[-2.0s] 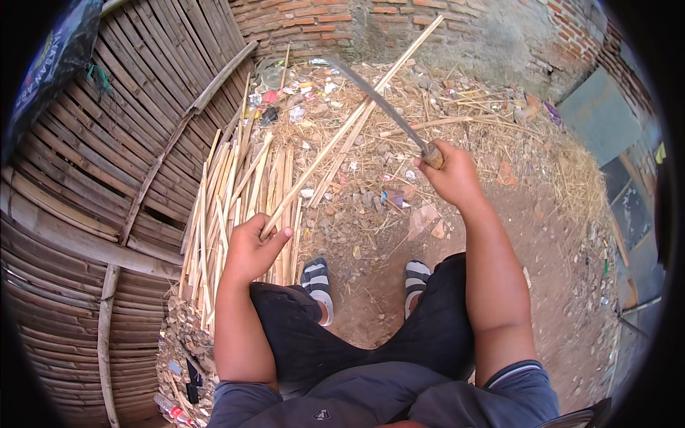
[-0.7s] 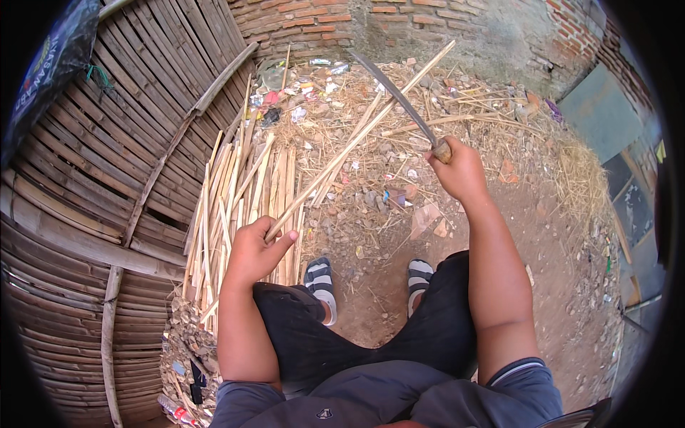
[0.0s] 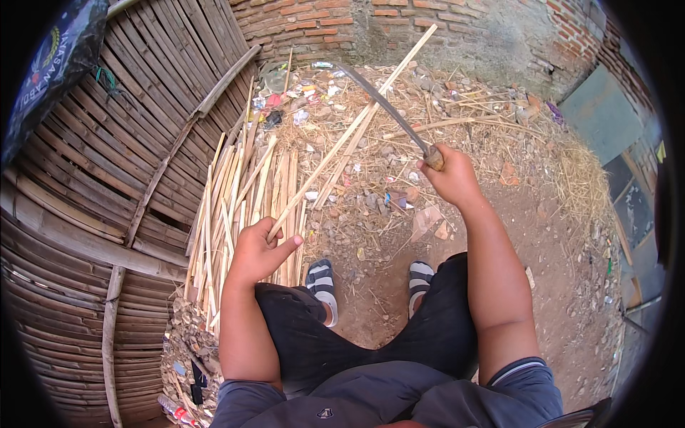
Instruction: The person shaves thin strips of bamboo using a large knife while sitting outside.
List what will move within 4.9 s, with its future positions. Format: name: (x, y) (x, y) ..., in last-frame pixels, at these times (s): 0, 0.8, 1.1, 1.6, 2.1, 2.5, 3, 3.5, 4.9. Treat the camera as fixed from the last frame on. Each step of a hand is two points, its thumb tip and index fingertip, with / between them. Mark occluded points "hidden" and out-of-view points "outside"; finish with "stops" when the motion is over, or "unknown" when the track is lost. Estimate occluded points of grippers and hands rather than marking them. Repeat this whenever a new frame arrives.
large knife with wooden handle: (390, 109) (368, 130) (325, 210) (336, 175) (407, 110) (322, 205) (342, 150) (411, 105) (387, 127)
long thin bamboo strip: (350, 131) (355, 138) (361, 147) (359, 144) (361, 144) (362, 146) (351, 133) (360, 144) (357, 148)
right hand: (415, 168)/(425, 160) (410, 181)/(415, 169) (393, 214)/(387, 201) (393, 199)/(395, 187) (426, 163)/(434, 155) (395, 205)/(388, 195) (400, 186)/(401, 174) (428, 163)/(434, 154) (421, 173)/(426, 163)

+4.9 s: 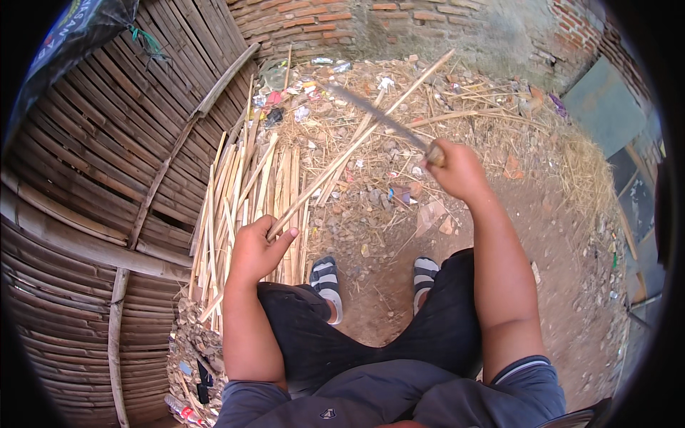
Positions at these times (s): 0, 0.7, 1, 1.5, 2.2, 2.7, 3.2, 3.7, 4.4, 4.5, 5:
large knife with wooden handle: (389, 121) (381, 123) (342, 162) (396, 114) (377, 128) (361, 145) (333, 198) (357, 147) (336, 175) (332, 184) (330, 207)
long thin bamboo strip: (359, 143) (356, 137) (352, 137) (357, 143) (353, 145) (359, 135) (369, 147) (359, 134) (356, 131) (359, 132) (329, 157)
left hand: (294, 233)/(278, 240) (294, 232)/(279, 238) (293, 232)/(277, 239) (293, 231)/(278, 238) (291, 230)/(276, 238) (295, 230)/(279, 238) (296, 234)/(282, 239) (296, 233)/(281, 238) (297, 232)/(283, 236) (295, 235)/(277, 239) (294, 297)/(279, 304)
right hand: (424, 168)/(430, 158) (418, 171)/(425, 162) (396, 192)/(402, 181) (422, 166)/(431, 159) (412, 177)/(421, 168) (406, 182)/(417, 174) (393, 213)/(401, 196) (406, 188)/(413, 177) (391, 198)/(394, 185) (392, 196)/(395, 181) (388, 227)/(394, 206)

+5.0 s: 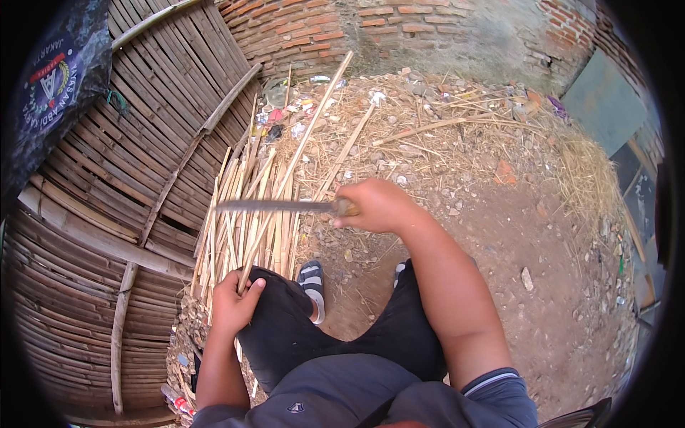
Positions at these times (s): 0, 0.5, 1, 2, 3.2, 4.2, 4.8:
large knife with wooden handle: (287, 205) (324, 198) (342, 187) (318, 196) (325, 204) (313, 235) (312, 236)
long thin bamboo strip: (292, 166) (309, 196) (324, 198) (307, 208) (310, 216) stops
left hand: (261, 282)/(249, 288) (274, 322)/(265, 329) (289, 330)/(279, 336) (277, 330)/(266, 336) stops
right hand: (338, 224)/(346, 205) (375, 227)/(383, 208) (392, 217)/(401, 203) (368, 214)/(376, 200) (365, 224)/(373, 211) (365, 244)/(368, 225) (364, 245)/(366, 228)

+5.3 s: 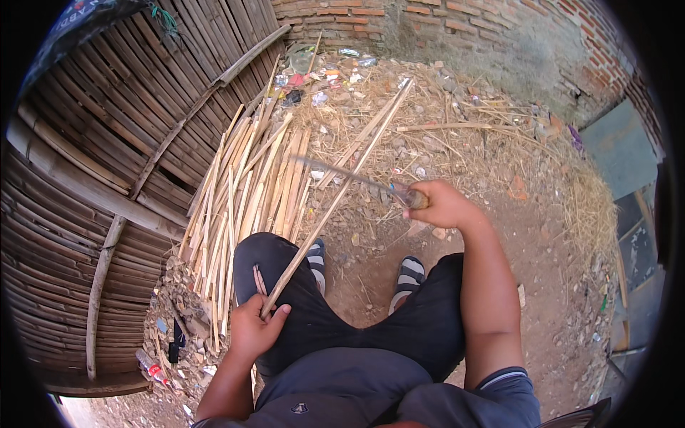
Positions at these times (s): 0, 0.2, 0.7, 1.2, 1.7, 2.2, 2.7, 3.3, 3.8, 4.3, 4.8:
large knife with wooden handle: (360, 179) (337, 221) (341, 206) (379, 149) (384, 144) (330, 226) (327, 206) (357, 176) (380, 146) (330, 218) (318, 233)
long thin bamboo strip: (340, 196) (342, 199) (338, 197) (341, 195) (339, 200) (338, 195) (326, 194) (336, 196) (338, 200) (333, 195) (334, 195)
right hand: (405, 218)/(408, 202) (395, 232)/(398, 216) (395, 230)/(397, 213) (412, 195)/(420, 185) (413, 190)/(422, 178) (386, 231)/(389, 212) (381, 229)/(387, 212) (397, 212)/(404, 197) (408, 195)/(417, 185) (383, 230)/(387, 214) (379, 245)/(380, 225)

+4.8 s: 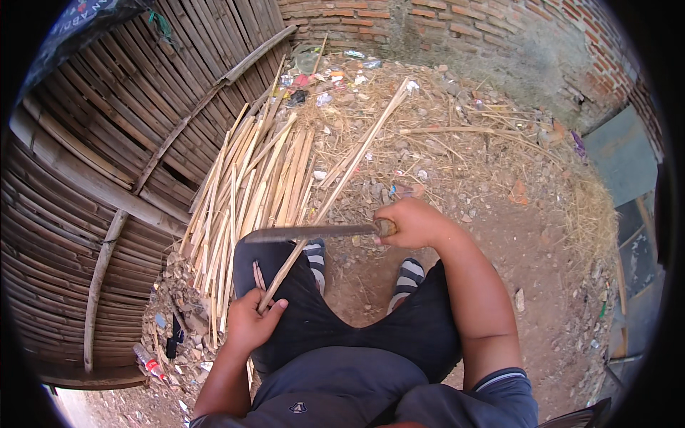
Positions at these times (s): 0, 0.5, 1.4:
large knife with wooden handle: (319, 231) (378, 155) (330, 216)
right hand: (379, 244)/(380, 225) (410, 200)/(417, 188) (383, 239)/(385, 221)

